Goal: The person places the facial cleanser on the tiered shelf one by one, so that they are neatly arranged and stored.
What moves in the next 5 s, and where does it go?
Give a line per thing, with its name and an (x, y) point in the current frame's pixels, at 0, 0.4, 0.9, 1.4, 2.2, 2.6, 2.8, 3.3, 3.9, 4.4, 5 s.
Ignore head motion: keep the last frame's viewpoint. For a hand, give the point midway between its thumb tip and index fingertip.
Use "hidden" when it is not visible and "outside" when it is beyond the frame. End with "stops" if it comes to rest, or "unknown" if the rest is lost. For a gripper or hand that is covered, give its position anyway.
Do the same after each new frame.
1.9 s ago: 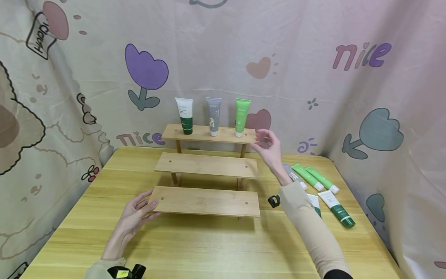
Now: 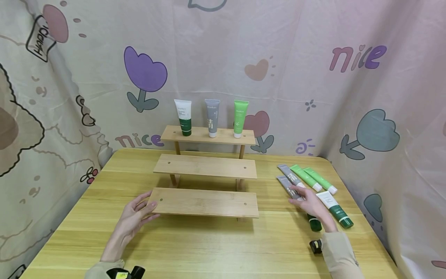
gray cleanser tube with white cap: (290, 190) (289, 190) (287, 192) (284, 195) (284, 197) (284, 197) (284, 197) (283, 192) (284, 182) (280, 176) (271, 170)
right hand: (286, 195) (286, 196) (286, 197) (285, 198) (284, 200) (284, 201) (284, 201) (284, 195) (284, 186) (278, 180) (268, 176)

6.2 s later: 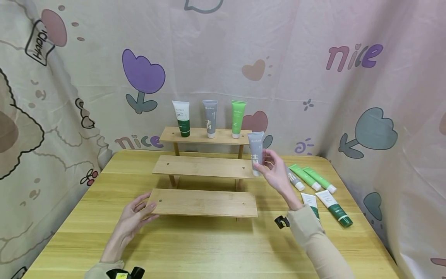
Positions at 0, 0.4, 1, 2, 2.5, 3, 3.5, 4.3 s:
gray cleanser tube with white cap: (256, 153) (247, 149) (230, 149) (199, 148) (189, 147) (182, 149) stops
right hand: (254, 160) (243, 155) (224, 155) (193, 152) (183, 152) (176, 154) (175, 154) (179, 155)

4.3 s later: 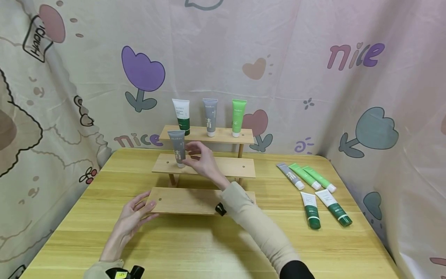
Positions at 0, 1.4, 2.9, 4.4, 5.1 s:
right hand: (179, 154) (280, 182) (306, 205) (308, 210) (305, 211)

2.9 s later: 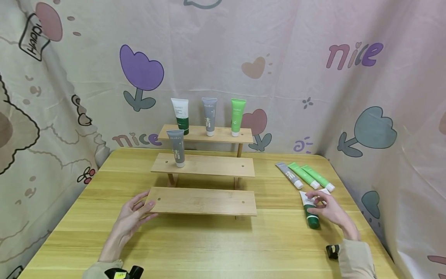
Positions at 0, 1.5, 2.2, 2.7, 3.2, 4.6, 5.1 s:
white and dark green cleanser tube: (309, 209) (308, 210) (306, 209) (303, 199) (298, 189) (278, 173) (269, 166)
right hand: (305, 205) (307, 209) (304, 210) (301, 201) (297, 191) (274, 175) (264, 170)

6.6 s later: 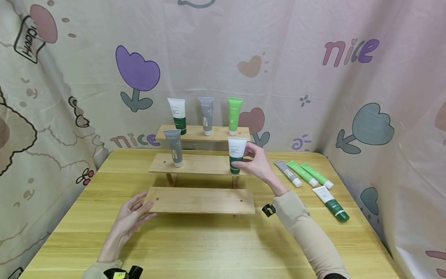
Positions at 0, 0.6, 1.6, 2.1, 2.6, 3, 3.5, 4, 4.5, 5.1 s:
white and dark green cleanser tube: (236, 155) (224, 152) (209, 149) stops
right hand: (230, 157) (218, 153) (203, 151) (202, 151) (205, 152) (223, 155) (254, 156) (275, 166) (283, 172) (285, 176)

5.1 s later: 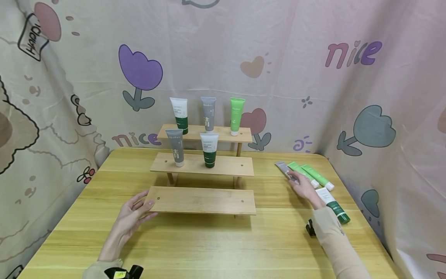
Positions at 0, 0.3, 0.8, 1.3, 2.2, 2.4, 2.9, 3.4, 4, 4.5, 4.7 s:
gray cleanser tube with white cap: (288, 174) (288, 173) (287, 176) (286, 180) (287, 182) (287, 182) (287, 182) (286, 178) (280, 171) (275, 164) (274, 162)
right hand: (286, 177) (288, 178) (287, 181) (287, 182) (287, 185) (287, 185) (287, 184) (285, 181) (279, 173) (274, 168) (273, 166)

